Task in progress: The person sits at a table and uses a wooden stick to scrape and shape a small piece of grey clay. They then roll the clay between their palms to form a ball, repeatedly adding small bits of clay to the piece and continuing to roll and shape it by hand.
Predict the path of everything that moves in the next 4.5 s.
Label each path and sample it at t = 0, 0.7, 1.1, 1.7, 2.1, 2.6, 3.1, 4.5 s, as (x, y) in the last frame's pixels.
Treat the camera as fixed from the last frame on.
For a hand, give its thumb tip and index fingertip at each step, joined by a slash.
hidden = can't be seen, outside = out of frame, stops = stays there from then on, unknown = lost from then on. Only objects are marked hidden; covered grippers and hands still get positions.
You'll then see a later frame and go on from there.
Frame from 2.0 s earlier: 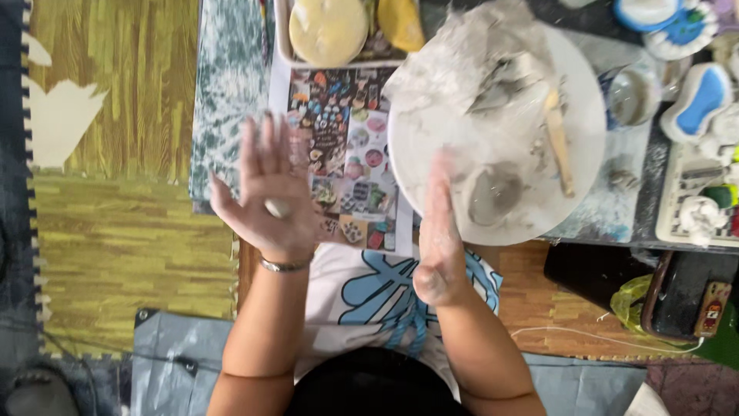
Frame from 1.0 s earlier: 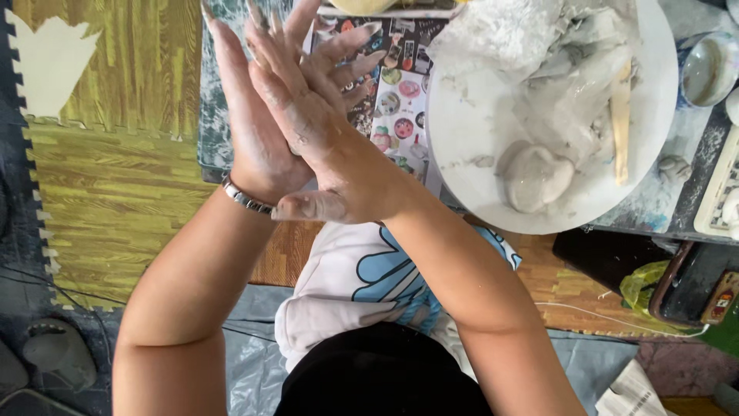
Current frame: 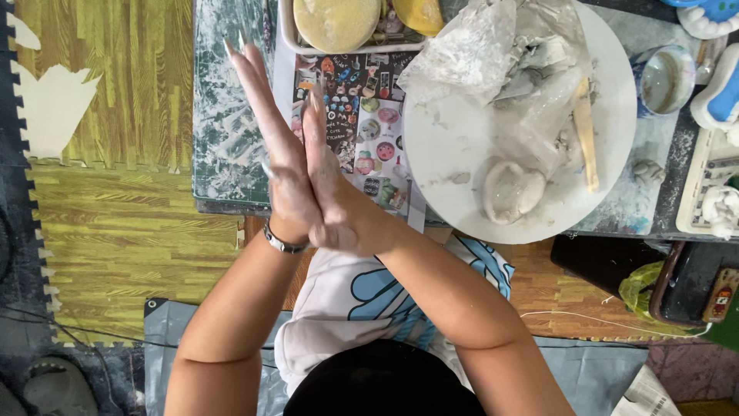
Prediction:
small grey clay ball: hidden hidden hidden (408, 252) (366, 244) (384, 226) (379, 212) (481, 219)
left hand: (271, 178)/(242, 68) (341, 191)/(412, 112) (416, 277)/(474, 229) (372, 166)/(468, 154) (306, 181)/(378, 118) (334, 160)/(403, 108) (328, 146)/(393, 101) (444, 152)/(512, 113)
right hand: (318, 236)/(320, 116) (448, 225)/(485, 122) (433, 322)/(438, 235) (467, 220)/(473, 185) (447, 192)/(451, 168) (446, 191)/(451, 170) (446, 183)/(444, 175) (454, 231)/(468, 204)

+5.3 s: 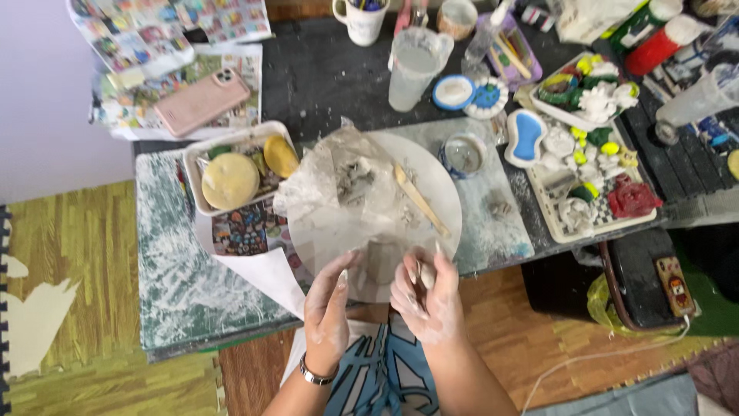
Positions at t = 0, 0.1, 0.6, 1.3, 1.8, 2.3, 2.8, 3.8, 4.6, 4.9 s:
small grey clay ball: (426, 275) (422, 287) hidden hidden (400, 254) hidden hidden hidden hidden (364, 345)
left hand: (343, 283)/(348, 258) (338, 285)/(347, 261) (358, 281)/(373, 262) (322, 265)/(329, 245) (223, 267)/(233, 251) (235, 280)/(254, 258) (256, 282)/(252, 259) (358, 361)/(352, 257) (311, 339)/(339, 249) (305, 338)/(348, 233)
right hand: (439, 250)/(419, 278) (431, 257)/(417, 287) (430, 249)/(427, 277) (425, 254)/(401, 242) (414, 240)/(395, 212) (400, 235)/(418, 197) (384, 246)/(438, 197) (409, 322)/(428, 223) outside/(410, 336) outside/(397, 328)

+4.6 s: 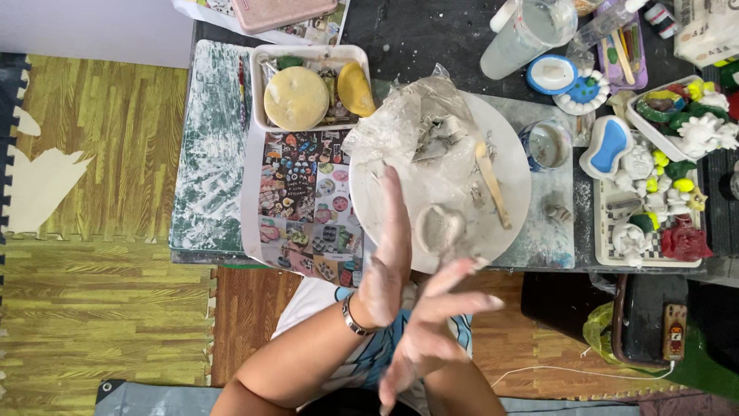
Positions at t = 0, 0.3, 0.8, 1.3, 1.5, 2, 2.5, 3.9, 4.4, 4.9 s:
small grey clay ball: hidden (420, 315) (395, 313) (410, 324) (416, 328) hidden hidden hidden (383, 313) (386, 308)
left hand: (365, 294)/(410, 209) (371, 292)/(435, 195) (330, 260)/(357, 188) (402, 350)/(402, 240) (417, 380)/(460, 289) (417, 390)/(501, 312) (409, 383)/(438, 281) (381, 413)/(427, 319) (323, 272)/(393, 220) (390, 350)/(420, 248)
right hand: (429, 411)/(471, 319) (408, 392)/(454, 307) (371, 387)/(449, 284) (481, 351)/(553, 285) (477, 382)/(525, 294) (488, 407)/(524, 303) (497, 384)/(559, 291) (411, 355)/(462, 256) (418, 346)/(474, 254) (422, 357)/(461, 280)

